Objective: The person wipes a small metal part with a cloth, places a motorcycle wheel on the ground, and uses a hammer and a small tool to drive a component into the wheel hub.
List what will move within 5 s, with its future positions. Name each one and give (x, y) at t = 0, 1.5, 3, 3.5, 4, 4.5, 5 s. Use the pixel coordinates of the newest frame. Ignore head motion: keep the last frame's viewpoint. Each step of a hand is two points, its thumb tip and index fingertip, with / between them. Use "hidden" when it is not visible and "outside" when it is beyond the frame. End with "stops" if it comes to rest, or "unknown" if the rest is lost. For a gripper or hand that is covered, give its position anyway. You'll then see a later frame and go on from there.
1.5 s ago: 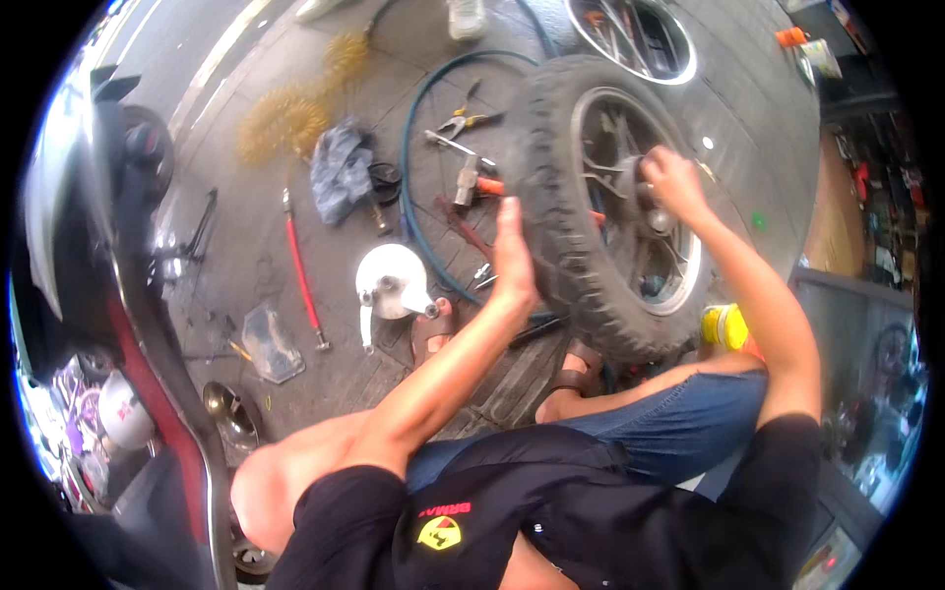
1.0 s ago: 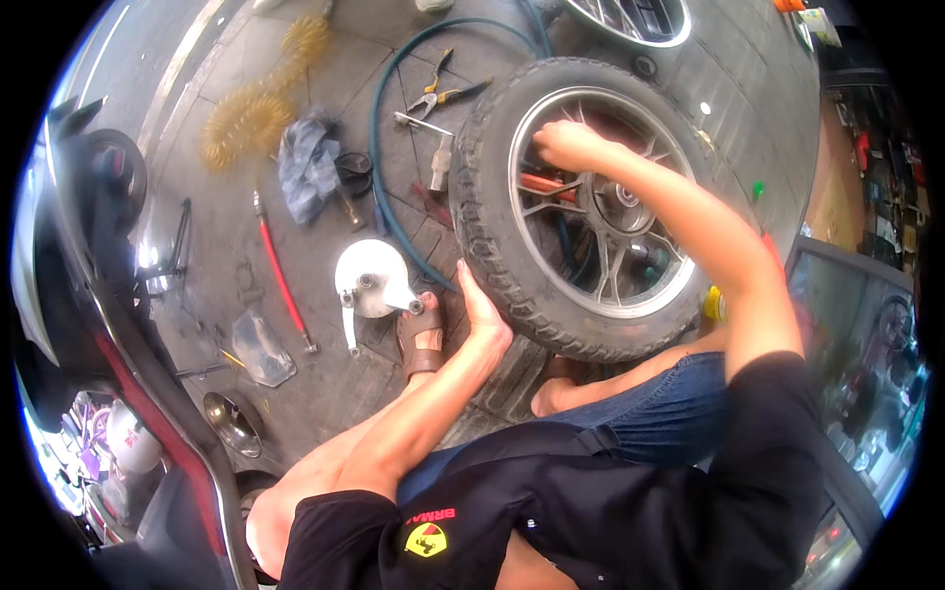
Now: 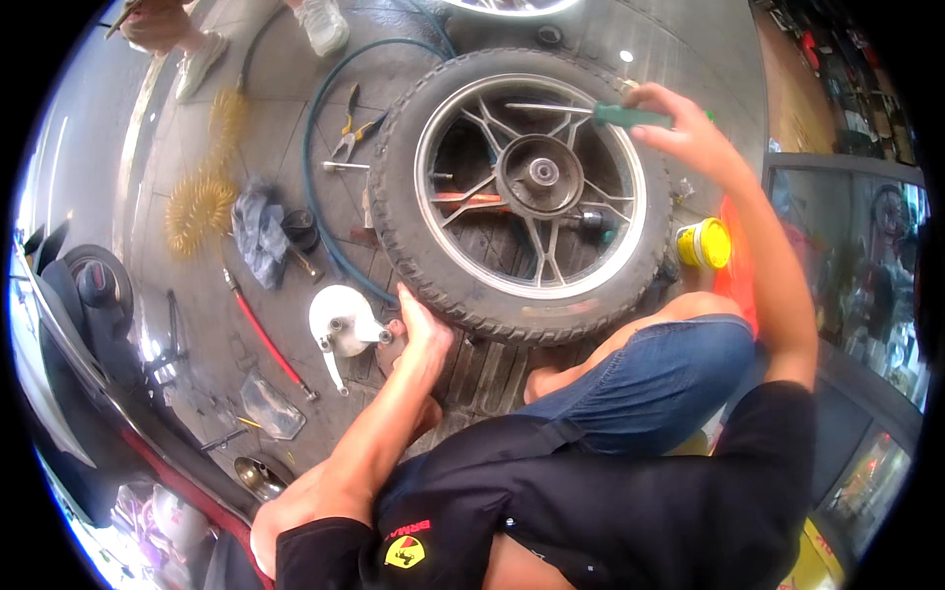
green T-handle tool: (591, 111) (563, 144) (561, 149) (569, 161) (572, 145) (562, 152) (568, 134)
left hand: (400, 277)/(430, 260) (307, 406)/(282, 313) (311, 392)/(315, 310) (337, 401)/(327, 322) (326, 400)/(330, 322) (324, 406)/(328, 328) (344, 363)/(343, 295)
right hand: (631, 133)/(625, 104) (553, 138)/(572, 133) (548, 142)/(566, 137) (558, 154)/(571, 147) (564, 138)/(581, 134) (551, 146)/(569, 143) (556, 137)/(570, 130)

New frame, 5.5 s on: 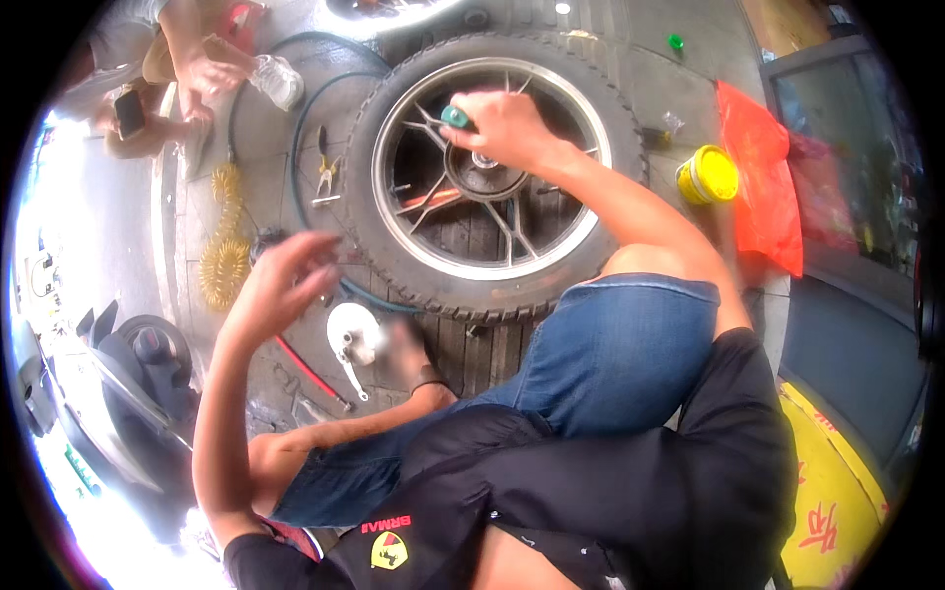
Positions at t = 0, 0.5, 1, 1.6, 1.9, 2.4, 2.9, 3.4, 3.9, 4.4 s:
motorcycle wheel with tire: (492, 174) (492, 174) (492, 174) (512, 169) (628, 22) (640, 13) (553, 51) (480, 39) (527, 71) (490, 139)
green T-handle tool: (459, 122) (468, 133) (479, 107) (458, 100) hidden hidden outside (249, 162) hidden hidden
orange-handled hammer: (424, 201) (424, 201) (424, 201) (424, 201) (424, 201) (424, 201) (424, 201) (424, 201) (408, 211) (373, 259)
left hand: (335, 273)/(337, 234) (424, 172)/(422, 152) (338, 224)/(342, 223) (388, 222)/(423, 201) (665, 100)/(602, 40) (704, 156)/(693, 104) (410, 69)/(464, 50) (475, 110)/(480, 123) (504, 170)/(485, 163) (432, 223)/(445, 225)
right hand: (448, 129)/(464, 115) (462, 140)/(475, 126) (469, 111)/(483, 93) (445, 119)/(442, 94) outside unknown

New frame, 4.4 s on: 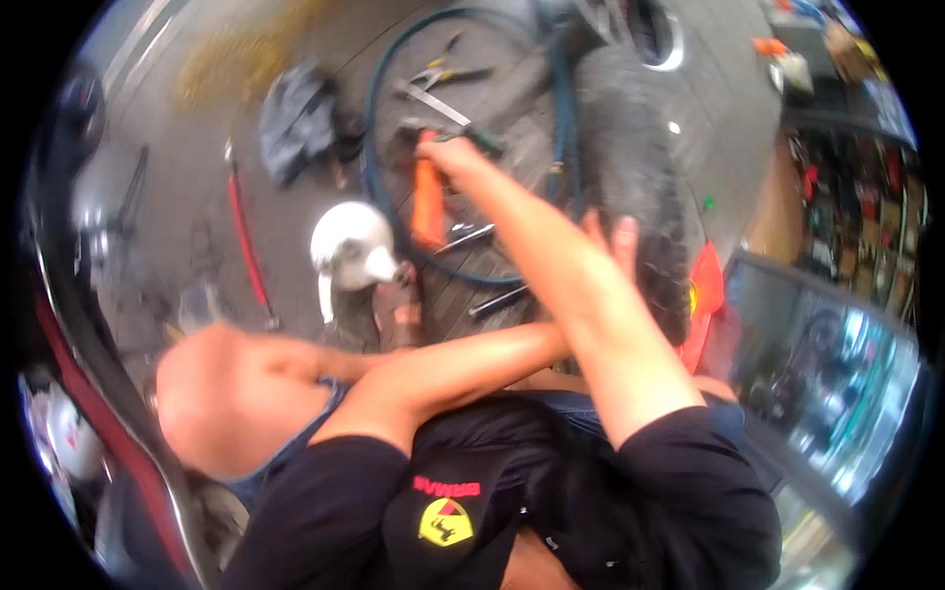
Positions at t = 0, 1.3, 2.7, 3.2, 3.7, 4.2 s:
motorcycle wheel with tire: (632, 184) (634, 218) stops
green T-handle tool: hidden (691, 176) (638, 183) (635, 183) (634, 169) (634, 178)
orange-handled hammer: (428, 180) (705, 184) (691, 215) (686, 212) (688, 205) (687, 203)
left hand: (626, 227)/(583, 221) (686, 191)/(699, 151) (631, 205)/(635, 193) (635, 201)/(636, 190) stops
right hand: (418, 148)/(424, 157) (769, 172)/(745, 140) (709, 235)/(724, 204) (709, 232)/(722, 201) (717, 227)/(728, 196) (711, 220)/(725, 186)

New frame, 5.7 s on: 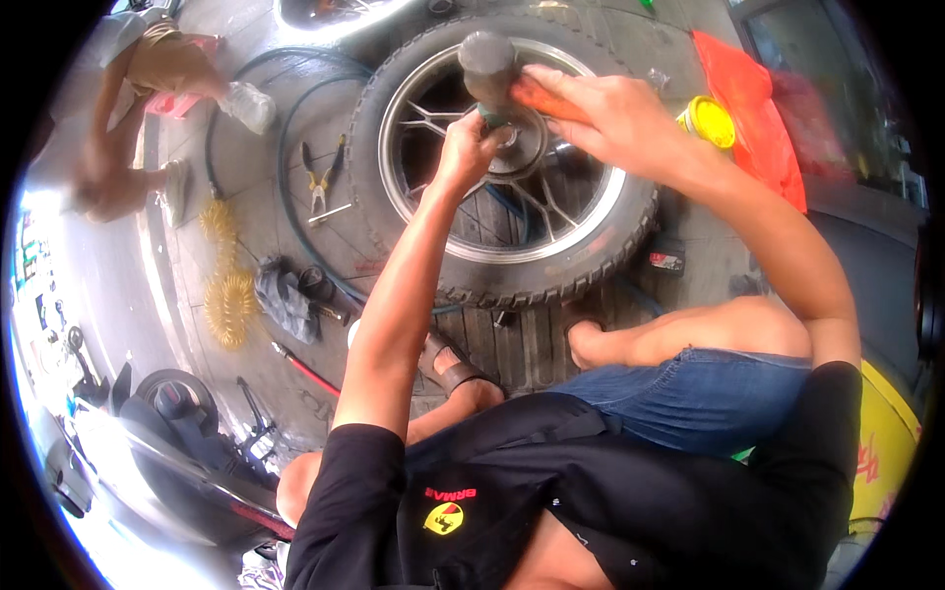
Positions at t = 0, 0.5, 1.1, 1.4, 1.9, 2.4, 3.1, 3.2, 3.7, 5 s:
motorcycle wheel with tire: (505, 159) (505, 159) (505, 159) (505, 159) (505, 159) (505, 159) (506, 155) (506, 154) (651, 41) outside
green T-handle tool: (493, 118) (499, 106) (489, 111) (511, 93) (511, 100) (316, 120) hidden hidden hidden (401, 263)
orange-handled hammer: (558, 103) (559, 86) (561, 89) (578, 61) (571, 85) (736, 205) hidden hidden hidden (723, 191)
left hand: (514, 131)/(510, 117) (513, 116)/(511, 100) (512, 128)/(511, 110) (522, 118)/(519, 96) (517, 120)/(514, 101) (341, 134)/(341, 127) (388, 262)/(410, 247) (393, 262)/(419, 242) outside (448, 232)/(422, 214)
right hand: (562, 122)/(536, 69) (554, 98)/(529, 43) (566, 109)/(543, 55) (576, 86)/(558, 27) (568, 101)/(550, 44) (714, 201)/(717, 174) (687, 302)/(692, 294) (689, 300)/(694, 294) (772, 82)/(785, 39) unknown

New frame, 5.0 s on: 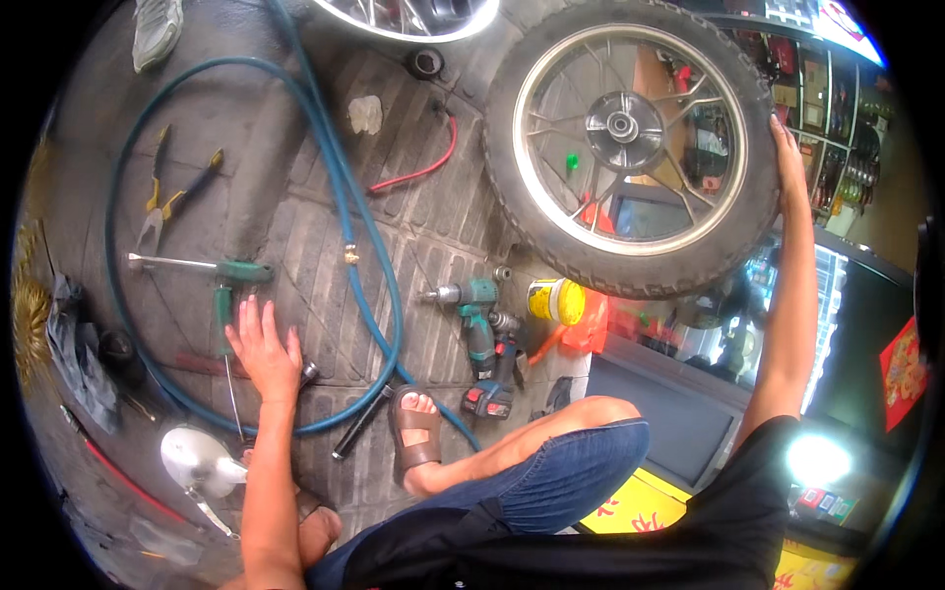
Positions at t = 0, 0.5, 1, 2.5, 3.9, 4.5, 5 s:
motorcycle wheel with tire: (632, 147) (629, 143) (636, 142) (407, 290) (391, 275) stops
green T-handle tool: (229, 351) (229, 351) (229, 351) (229, 351) (117, 307) (496, 265) (464, 276)
left hand: (287, 331)/(267, 302) (287, 328)/(265, 300) (293, 316)/(269, 290) (303, 442)/(331, 382) (143, 315)/(131, 292) (516, 290)/(509, 265) (494, 305)/(495, 285)
right hand: (773, 117)/(774, 122) (766, 100)/(768, 109) (766, 103)/(786, 109) (446, 366)/(449, 340) (420, 367)/(438, 354) (489, 342)/(490, 326) (490, 340)/(491, 326)

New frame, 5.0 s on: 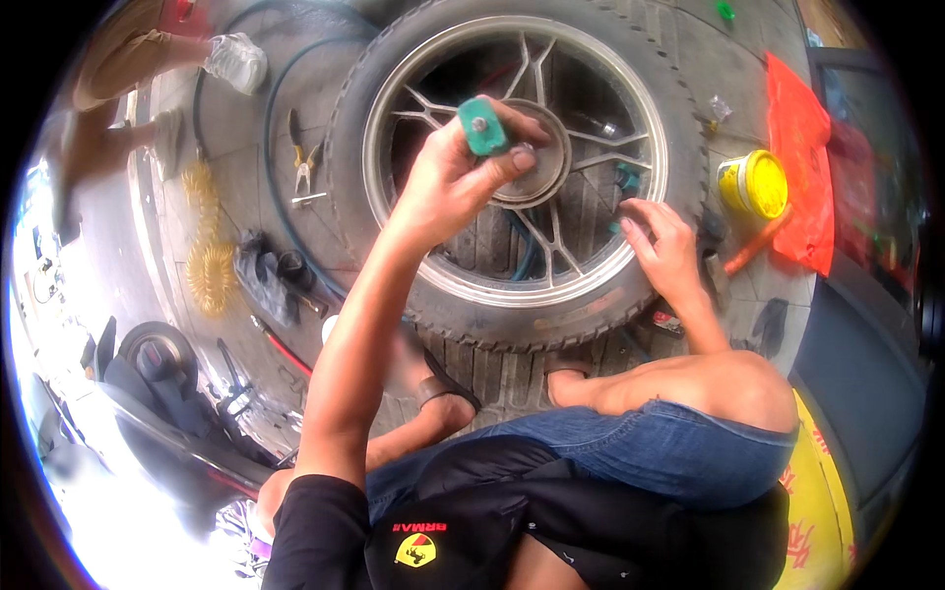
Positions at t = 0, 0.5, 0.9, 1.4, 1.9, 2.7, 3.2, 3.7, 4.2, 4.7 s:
green T-handle tool: (484, 133) (529, 147) (508, 139) (557, 126) (556, 125) (548, 112) (519, 105) (531, 113) stops
orange-handled hammer: (749, 248) (749, 248) (741, 259) (742, 280) (732, 177) (673, 184) (650, 207) (628, 179) (618, 169) (633, 147)
left hand: (534, 159)/(535, 136) (543, 168)/(546, 143) (551, 137)/(553, 118) (566, 135)/(562, 111) (569, 134)/(565, 105) (565, 122)/(565, 102) (558, 128)/(563, 110) (567, 126)/(575, 109) stops
right hand: (627, 224)/(631, 206) (624, 231)/(628, 212) (747, 234)/(748, 222) (732, 286)/(744, 272) (701, 198)/(704, 131) (638, 202)/(660, 152) (622, 221)/(644, 171) (612, 195)/(641, 150) (603, 168)/(629, 121) (610, 179)/(638, 134)

